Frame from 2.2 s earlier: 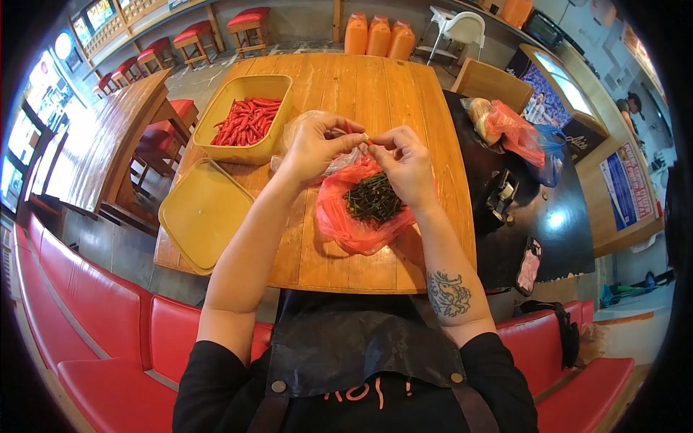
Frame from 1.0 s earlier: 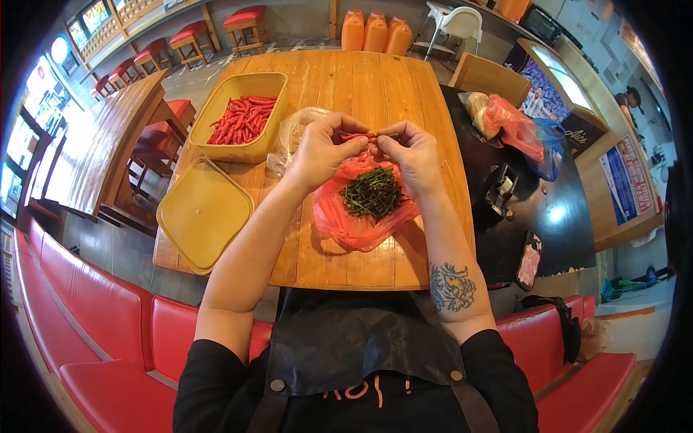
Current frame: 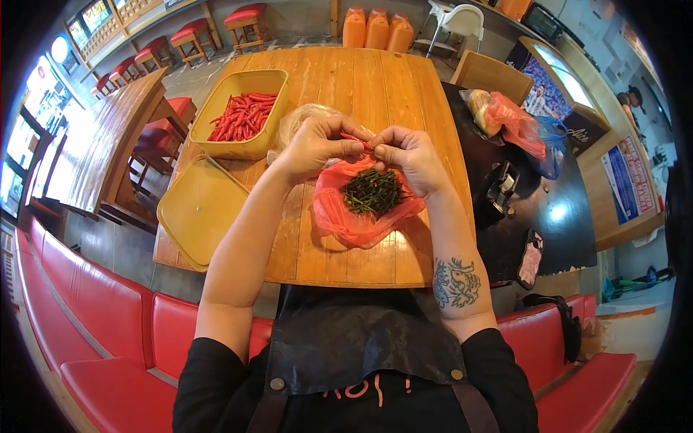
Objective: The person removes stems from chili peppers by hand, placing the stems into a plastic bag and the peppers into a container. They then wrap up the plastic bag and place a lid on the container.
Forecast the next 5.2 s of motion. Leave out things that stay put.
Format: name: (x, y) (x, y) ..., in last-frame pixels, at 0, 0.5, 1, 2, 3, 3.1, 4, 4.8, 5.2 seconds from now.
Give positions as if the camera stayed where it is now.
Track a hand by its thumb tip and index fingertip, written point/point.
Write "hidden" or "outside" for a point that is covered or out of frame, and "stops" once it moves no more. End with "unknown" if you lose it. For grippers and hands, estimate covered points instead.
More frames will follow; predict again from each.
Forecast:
clear plastic bag: (297, 126) (297, 126) (297, 126) (297, 126) (297, 126) (297, 126) (297, 126) (297, 126) (314, 132)
left hand: (362, 146)/(365, 142) (369, 144)/(365, 136) (362, 135)/(358, 128) (233, 99)/(228, 89) (319, 117)/(315, 114) (327, 120)/(326, 116) (237, 94)/(232, 92) (326, 152)/(329, 141) (333, 149)/(330, 138)
right hand: (376, 147)/(374, 145) (377, 143)/(378, 141) (380, 134)/(382, 136) (369, 166)/(370, 163) (362, 154)/(366, 149) (367, 141)/(371, 135) (382, 148)/(388, 149) (367, 162)/(376, 159) (367, 162)/(374, 159)

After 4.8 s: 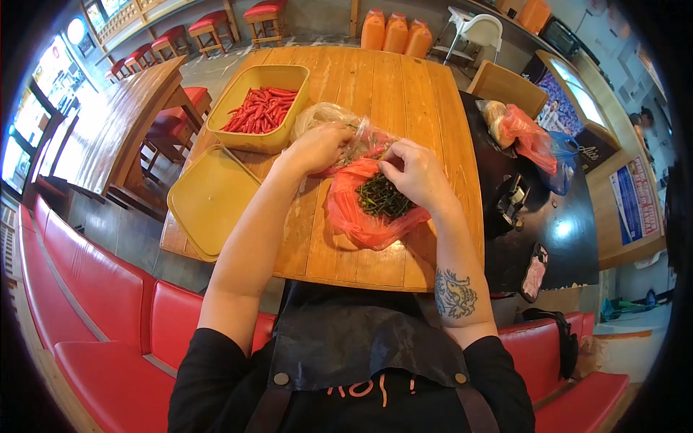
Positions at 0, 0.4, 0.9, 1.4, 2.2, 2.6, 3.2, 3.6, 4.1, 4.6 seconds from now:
clear plastic bag: (338, 130) (338, 130) (337, 132) (344, 138) stops
red chili pepper: hidden hidden hidden hidden hidden hidden (357, 118) (379, 137) (383, 139) hidden
left hand: (344, 151)/(347, 141) (351, 150)/(348, 138) (346, 149)/(347, 132) (339, 147)/(336, 136) (348, 139)/(352, 128) (340, 138)/(339, 128) (359, 118)/(361, 109) (378, 138)/(381, 137) (387, 143)/(383, 141) (275, 92)/(270, 84)
right hand: (385, 164)/(394, 162) (385, 164)/(392, 162) (384, 165)/(391, 163) (382, 166)/(391, 164) (383, 167)/(391, 166) (383, 167)/(389, 165) (383, 149)/(388, 142) (393, 141)/(398, 136) (401, 141)/(411, 146) (391, 181)/(399, 178)

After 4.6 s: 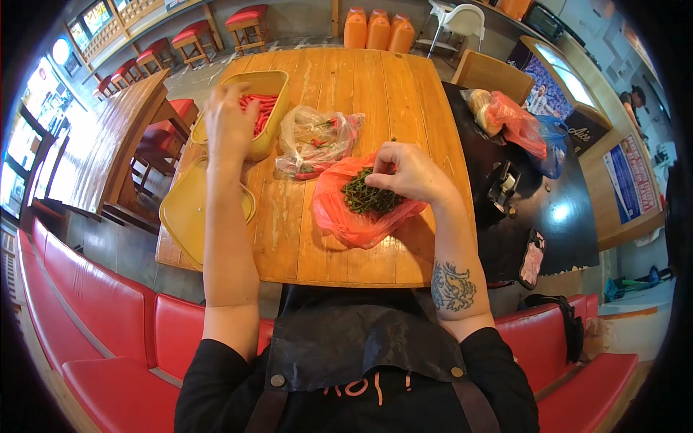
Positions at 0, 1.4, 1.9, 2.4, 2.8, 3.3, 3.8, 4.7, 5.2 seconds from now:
red chili pepper: hidden (361, 137) (358, 160) hidden hidden hidden hidden hidden hidden
red chili pepper: hidden hidden hidden hidden (334, 126) (354, 135) (350, 144) hidden hidden
left hand: (254, 99)/(248, 92) (357, 143)/(359, 131) (351, 161)/(359, 153) (249, 101)/(251, 90) (314, 146)/(322, 137) (362, 143)/(361, 116) (365, 152)/(362, 133) (234, 97)/(232, 87) (337, 140)/(341, 128)
right hand: (374, 178)/(382, 174) (374, 136)/(372, 135) (373, 158)/(373, 161) (374, 168)/(370, 167) (367, 166)/(367, 167) (366, 142)/(364, 130) (370, 140)/(373, 142) (379, 165)/(374, 162) (360, 167)/(362, 165)

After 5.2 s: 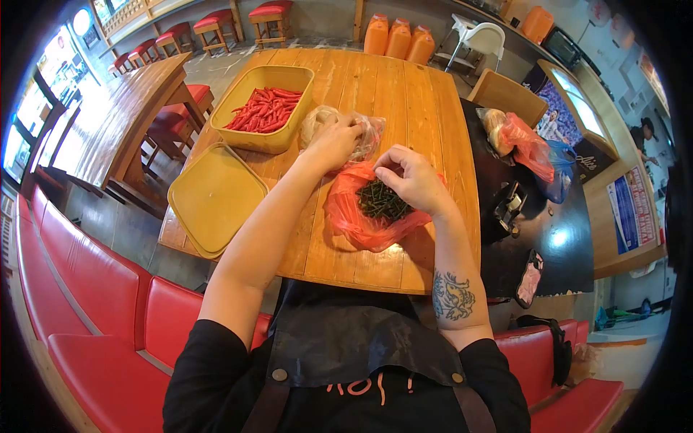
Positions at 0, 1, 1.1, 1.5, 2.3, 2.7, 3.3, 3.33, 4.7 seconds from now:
red chili pepper: hidden hidden hidden hidden hidden hidden (384, 105) (380, 105) (383, 127)
left hand: (356, 143)/(361, 131) (376, 133)/(383, 130) (382, 139)/(388, 132) (288, 82)/(284, 70) (367, 124)/(366, 122) (366, 116)/(367, 108) (381, 110)/(383, 98) (379, 109)/(382, 99) (389, 135)/(383, 123)
right hand: (379, 172)/(381, 170) (392, 146)/(393, 135) (393, 146)/(393, 137) (392, 147)/(393, 139) (570, 58)/(557, 54) (668, 238)/(667, 230) (404, 145)/(411, 130) (399, 142)/(406, 128) (400, 137)/(405, 147)

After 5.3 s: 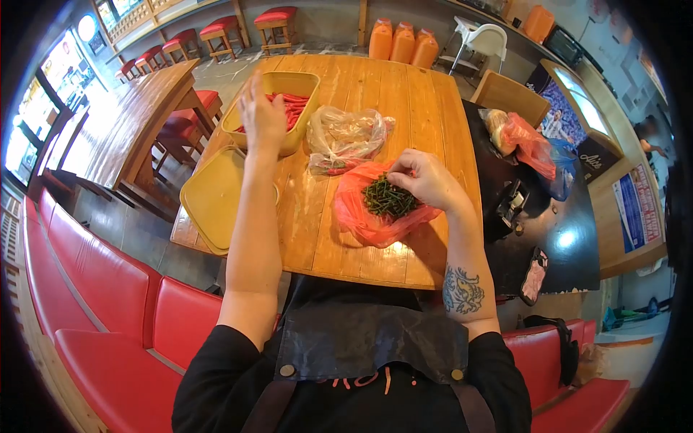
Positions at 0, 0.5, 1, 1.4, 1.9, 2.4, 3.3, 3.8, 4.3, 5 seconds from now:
clear plastic bag: (346, 139) (346, 139) (346, 139) (359, 128) (362, 127) (372, 129) (359, 125) stops
pair of red chilies: hidden hidden hidden hidden hidden (347, 123) (393, 132) (390, 137) (391, 141) (384, 131)
left hand: (272, 94)/(261, 79) (366, 153)/(366, 143) (370, 147)/(365, 139) (356, 139)/(357, 130) (358, 151)/(356, 140) (349, 120)/(347, 113) (383, 132)/(386, 120) (387, 140)/(389, 129) (392, 144)/(394, 137) (382, 131)/(383, 125)
right hand: (395, 180)/(396, 177) (388, 169)/(392, 167) (384, 171)/(383, 156) (382, 174)/(378, 155) (375, 177)/(376, 162) (386, 151)/(388, 137) (410, 132)/(407, 127) (410, 134)/(410, 127) (405, 139)/(408, 139) (425, 128)/(423, 127)

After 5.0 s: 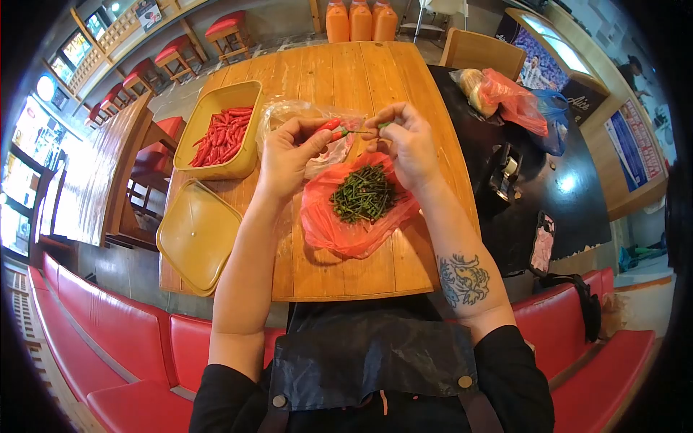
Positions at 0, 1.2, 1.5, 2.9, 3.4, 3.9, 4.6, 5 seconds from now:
red chili pepper with green stem: hidden hidden hidden (279, 153) (284, 133) (288, 113) (319, 130) (330, 140)
curved red chili pepper: hidden hidden hidden (290, 160) (290, 160) (290, 160) (331, 153) (338, 154)
left hand: (328, 131)/(330, 123) (339, 146)/(336, 130) (338, 147)/(337, 131) (215, 133)/(212, 116) (296, 147)/(287, 136) (295, 115)/(294, 110) (318, 131)/(327, 125) (333, 140)/(337, 133)
right hand: (380, 114)/(379, 113) (353, 143)/(353, 141) (353, 143)/(354, 143) (343, 172)/(347, 172) (343, 179)/(343, 172) (342, 153)/(340, 142) (355, 136)/(353, 139) (356, 136)/(358, 133)

